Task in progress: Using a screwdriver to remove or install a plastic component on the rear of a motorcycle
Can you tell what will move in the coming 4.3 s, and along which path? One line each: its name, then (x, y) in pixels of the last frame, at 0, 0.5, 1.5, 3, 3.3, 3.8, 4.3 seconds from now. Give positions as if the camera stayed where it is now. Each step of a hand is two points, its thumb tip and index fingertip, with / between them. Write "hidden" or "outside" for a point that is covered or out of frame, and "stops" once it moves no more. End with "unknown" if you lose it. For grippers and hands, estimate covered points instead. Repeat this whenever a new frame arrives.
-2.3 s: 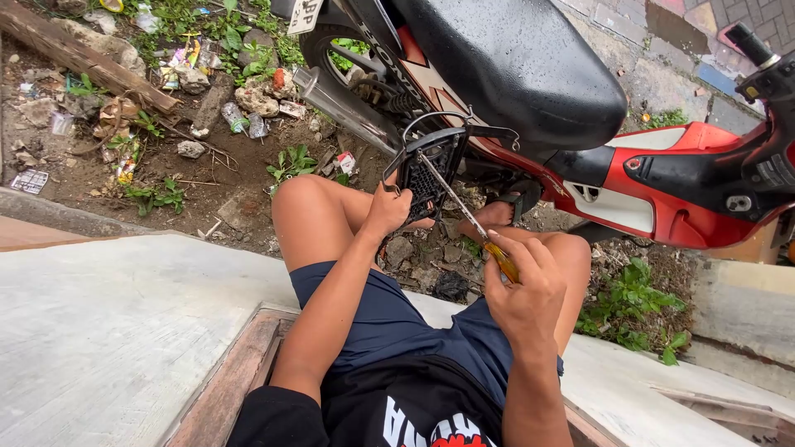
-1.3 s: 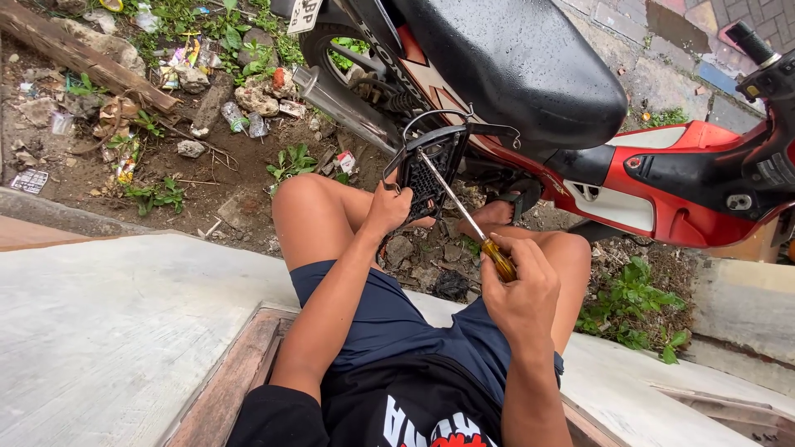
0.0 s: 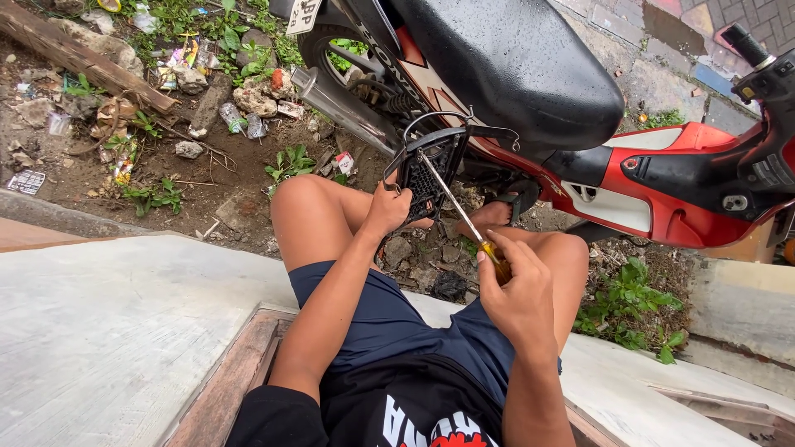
left hand: (414, 192)/(419, 194) (412, 195)/(411, 189) (413, 194)/(413, 184) (418, 201)/(414, 165) (414, 198)/(418, 176) (421, 192)/(424, 180) (418, 188)/(419, 149)
right hand: (485, 253)/(486, 236) (493, 265)/(481, 270) (485, 270)/(473, 244) (479, 277)/(474, 241) (476, 275)/(470, 239) stops

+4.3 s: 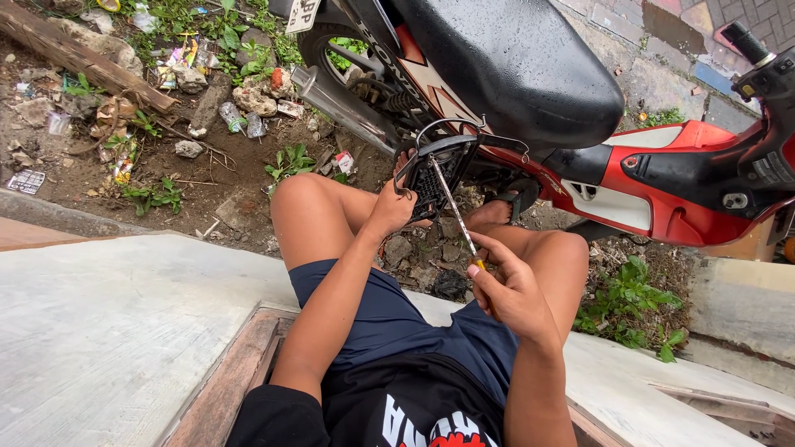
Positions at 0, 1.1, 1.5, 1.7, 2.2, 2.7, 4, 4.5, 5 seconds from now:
left hand: (417, 187)/(417, 149) (416, 188)/(415, 169) (420, 191)/(419, 175) (415, 193)/(417, 179) (419, 189)/(412, 167) (417, 186)/(413, 168) (412, 192)/(406, 185) (419, 189)/(412, 176) (421, 189)/(415, 183)

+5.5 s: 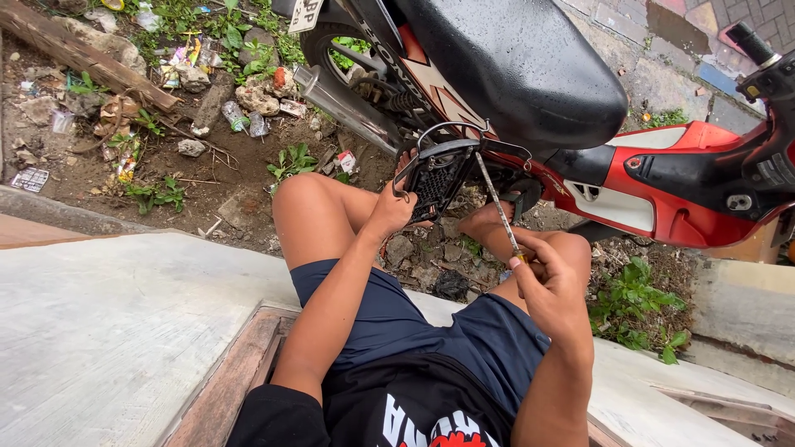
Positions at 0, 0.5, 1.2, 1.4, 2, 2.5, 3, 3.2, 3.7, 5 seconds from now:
yellow-handled screwdriver: (508, 227) (502, 226) (510, 239) (514, 224) (521, 221) (507, 234) (487, 248) (486, 260) (492, 251) (489, 234)
black plastic mesh rack with brackets: (437, 179) (434, 181) (443, 189) (445, 182) (433, 183) (424, 195) (404, 210) (394, 220) (397, 217) (397, 209)
left hand: (413, 198)/(421, 186) (410, 201)/(423, 178) (413, 211)/(417, 175) (417, 206)/(420, 163) (409, 201)/(405, 166) (399, 214)/(420, 174) (400, 201)/(400, 201) (387, 220)/(392, 215) (402, 198)/(402, 183) (390, 187)/(391, 186)
right hand: (521, 263)/(515, 239) (513, 262)/(509, 238) (518, 269)/(515, 241) (519, 257)/(518, 228) (540, 261)/(546, 214) (528, 265)/(521, 246) (511, 278)/(503, 254) (527, 287)/(513, 260) (550, 266)/(540, 256) (524, 265)/(543, 235)

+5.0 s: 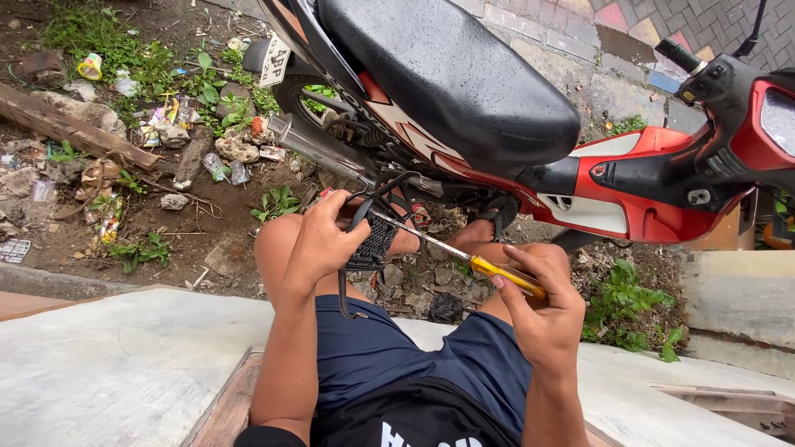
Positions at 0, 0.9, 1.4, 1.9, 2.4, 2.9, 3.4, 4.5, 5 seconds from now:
right hand: (494, 279)/(507, 249) (503, 272)/(499, 254) (510, 269)/(494, 266) (510, 269)/(511, 265) (502, 277)/(508, 266) (507, 275)/(508, 260) (498, 281)/(505, 265) (502, 279)/(510, 276) (513, 272)/(512, 256)

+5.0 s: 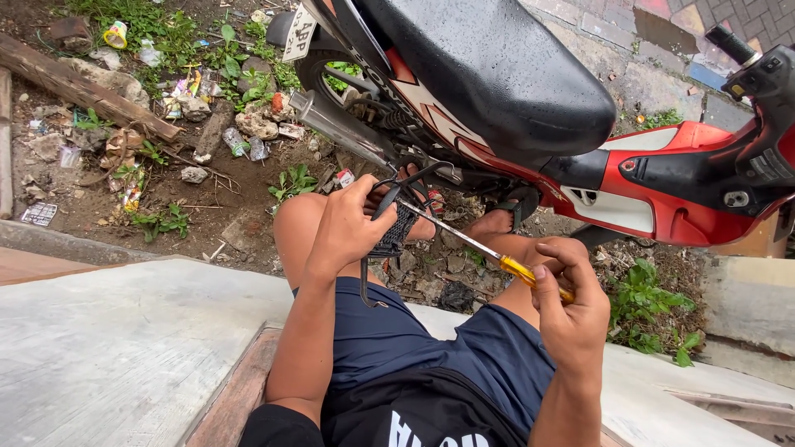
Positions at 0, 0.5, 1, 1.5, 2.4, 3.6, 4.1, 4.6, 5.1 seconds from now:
right hand: (539, 268)/(539, 251) (528, 275)/(537, 266) (551, 261)/(545, 236) (543, 267)/(547, 251) (549, 268)/(540, 254) (543, 271)/(545, 248) (524, 280)/(539, 261) (538, 270)/(542, 249) (528, 280)/(543, 267)

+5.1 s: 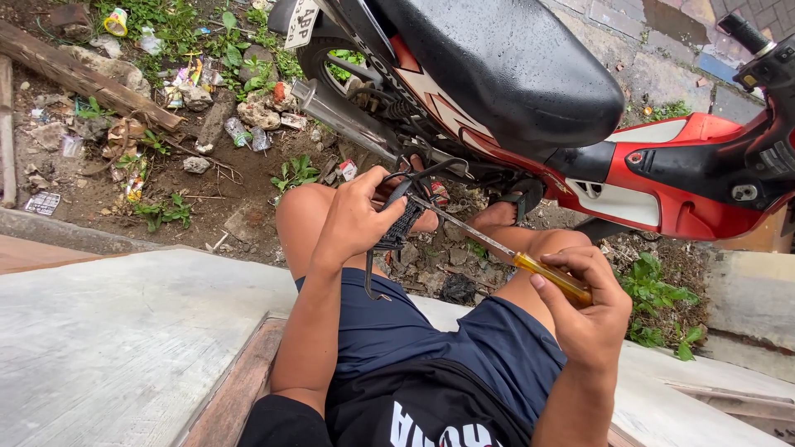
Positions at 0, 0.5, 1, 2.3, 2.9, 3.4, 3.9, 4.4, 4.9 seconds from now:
right hand: (533, 272)/(548, 258) (537, 279)/(549, 271) (537, 282)/(548, 276) (520, 262)/(530, 257) (517, 267)/(528, 261) (519, 269)/(530, 262) (519, 269)/(530, 264) (514, 270)/(526, 264) (524, 269)/(528, 255)

